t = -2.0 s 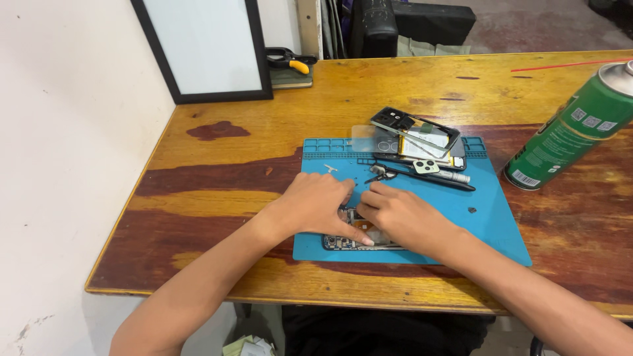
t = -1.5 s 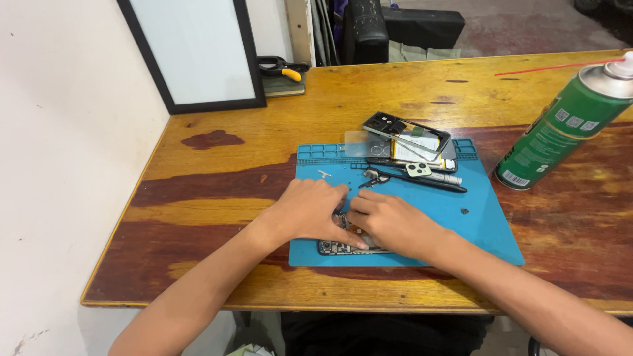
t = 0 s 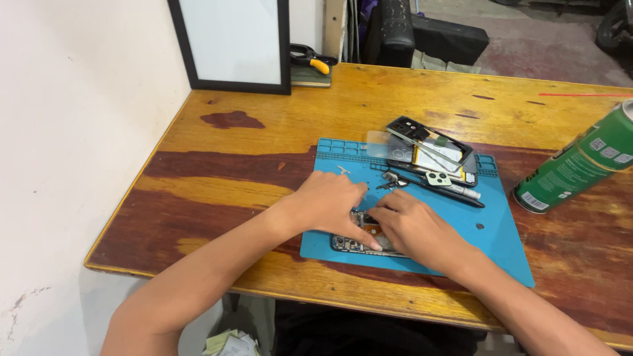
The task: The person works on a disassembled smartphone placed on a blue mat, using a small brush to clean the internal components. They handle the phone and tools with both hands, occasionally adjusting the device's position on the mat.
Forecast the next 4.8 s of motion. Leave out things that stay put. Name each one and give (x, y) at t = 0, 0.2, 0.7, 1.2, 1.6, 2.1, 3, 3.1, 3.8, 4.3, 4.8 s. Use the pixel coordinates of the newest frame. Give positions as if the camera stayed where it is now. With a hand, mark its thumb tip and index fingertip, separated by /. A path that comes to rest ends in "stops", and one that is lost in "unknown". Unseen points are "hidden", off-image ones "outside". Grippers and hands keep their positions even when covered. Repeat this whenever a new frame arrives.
left hand: (373, 254)/(346, 205) (372, 255)/(345, 204) (372, 254)/(344, 203) (372, 257)/(347, 208) (371, 257)/(344, 205) (370, 258)/(345, 205) (375, 254)/(346, 207) (374, 254)/(345, 209) (374, 254)/(346, 208) (384, 233)/(354, 204) (390, 227)/(405, 204)
right hand: (380, 227)/(372, 213) (381, 228)/(372, 212) (385, 236)/(374, 219) (387, 231)/(376, 210) (381, 232)/(377, 218) (382, 237)/(374, 222) (383, 241)/(376, 229) (387, 243)/(375, 234) (391, 240)/(377, 233) (418, 183)/(414, 175) (422, 186)/(415, 180)

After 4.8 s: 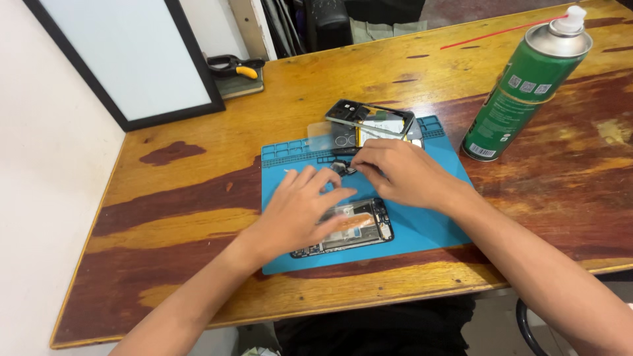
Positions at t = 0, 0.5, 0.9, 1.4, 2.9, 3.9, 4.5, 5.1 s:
left hand: (342, 221)/(350, 194) (346, 211)/(350, 206) (344, 215)/(347, 209) (342, 205)/(343, 201) (305, 220)/(301, 220) (323, 245)/(309, 233) (322, 248)/(299, 233) (323, 253)/(306, 236)
right hand: (364, 172)/(357, 166) (369, 178)/(364, 175) (374, 187)/(369, 188) (374, 202)/(367, 189) (363, 208)/(367, 206) (367, 206)/(363, 201) (359, 208)/(361, 203) (368, 218)/(366, 209)

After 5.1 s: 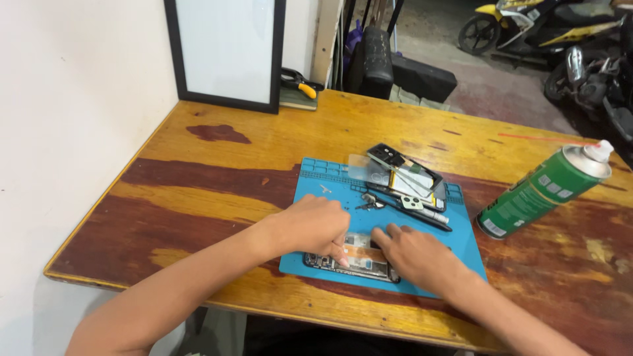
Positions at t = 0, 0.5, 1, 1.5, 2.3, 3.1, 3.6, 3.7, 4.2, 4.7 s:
opened smartphone chassis with orange flex cable: (353, 255) (353, 252) (353, 254) (351, 258) (355, 257) (358, 258) (356, 254) (356, 254) (365, 254) (366, 242)
left hand: (344, 268)/(330, 248) (344, 267)/(325, 243) (345, 268)/(324, 242) (343, 270)/(328, 242) (352, 283)/(335, 238) (353, 284)/(339, 243) (352, 280)/(341, 238) (352, 280)/(341, 238) (358, 285)/(333, 246) (373, 271)/(364, 223)
right hand: (387, 250)/(387, 241) (378, 252)/(387, 245) (377, 251)/(388, 246) (378, 253)/(387, 248) (383, 250)/(389, 243) (380, 248)/(392, 243) (375, 254)/(393, 246) (375, 254)/(392, 245) (387, 247)/(382, 235) (395, 242)/(388, 223)

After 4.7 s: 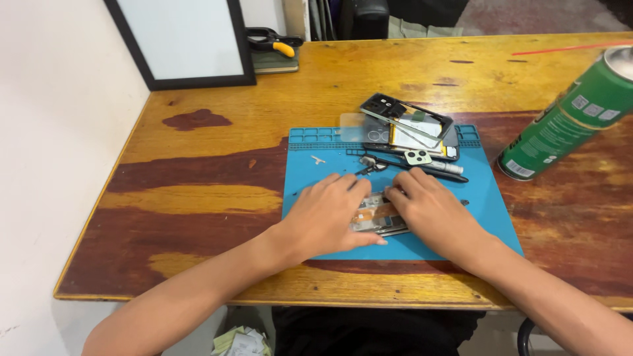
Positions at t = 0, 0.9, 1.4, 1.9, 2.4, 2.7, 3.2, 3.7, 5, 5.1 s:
opened smartphone chassis with orange flex cable: (368, 216) (372, 216) (368, 213) (371, 217) (373, 218) (375, 201) (372, 195) (375, 194) (354, 196) (354, 196)
left hand: (379, 246)/(363, 195) (386, 239)/(369, 197) (387, 237)/(364, 197) (393, 238)/(370, 201) (375, 198)/(370, 194) (371, 186)/(375, 165) (375, 184)/(373, 187) (383, 205)/(365, 187) (337, 149)/(334, 171) (337, 148)/(333, 169)
right hand: (401, 210)/(389, 191) (404, 209)/(390, 196) (401, 208)/(390, 196) (399, 203)/(393, 196) (398, 207)/(405, 190) (402, 191)/(401, 165) (398, 182)/(415, 173) (366, 173)/(373, 175) (336, 178)/(349, 178) (336, 179)/(348, 174)

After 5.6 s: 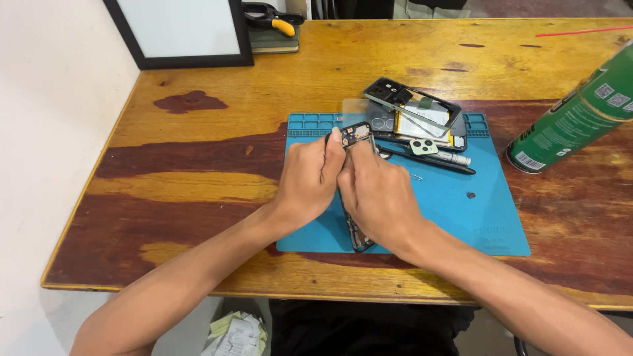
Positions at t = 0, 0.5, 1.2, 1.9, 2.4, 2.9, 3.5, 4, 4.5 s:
opened smartphone chassis with orange flex cable: (359, 187) (364, 189) (365, 189) (370, 173) (365, 178) (360, 178) (336, 153) (346, 156) (348, 159)
left hand: (341, 134)/(335, 162) (343, 142)/(340, 170) (343, 134)/(339, 159) (333, 128)/(339, 154) (338, 130)/(339, 157) (337, 128)/(338, 156) (308, 100)/(321, 134) (358, 153)/(354, 125) (357, 160)/(351, 125)
right hand: (343, 165)/(356, 163) (340, 176)/(356, 173) (340, 169)/(354, 166) (356, 159)/(370, 162) (352, 170)/(363, 169) (355, 169)/(364, 169) (367, 158)/(370, 181) (377, 169)/(382, 175) (381, 162)/(381, 170)

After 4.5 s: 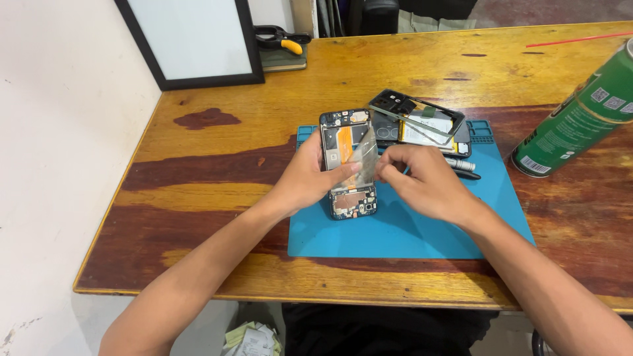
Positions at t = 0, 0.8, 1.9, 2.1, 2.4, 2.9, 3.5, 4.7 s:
opened smartphone chassis with orange flex cable: (349, 164) (354, 230) (355, 224) stops
silver precision screwdriver: (454, 162) (454, 162) hidden hidden hidden (431, 165) (429, 181) (429, 181)
black tweezers: (457, 172) (457, 172) (457, 172) (457, 172) (457, 172) (433, 158) hidden hidden
pale green camera cover with black underside: (422, 152) (422, 152) (422, 152) (417, 155) (418, 161) stops
left hand: (358, 165)/(352, 132) (362, 233)/(368, 183) (355, 237)/(370, 210) (356, 240)/(363, 220) (359, 241)/(359, 219) (359, 241)/(357, 216) stops
right hand: (380, 166)/(382, 174) (378, 197)/(384, 193) (420, 183)/(417, 178) (429, 174)/(424, 162) (421, 173)/(423, 164) (445, 170)/(429, 143) (444, 164)/(422, 162) (466, 174)/(463, 171)

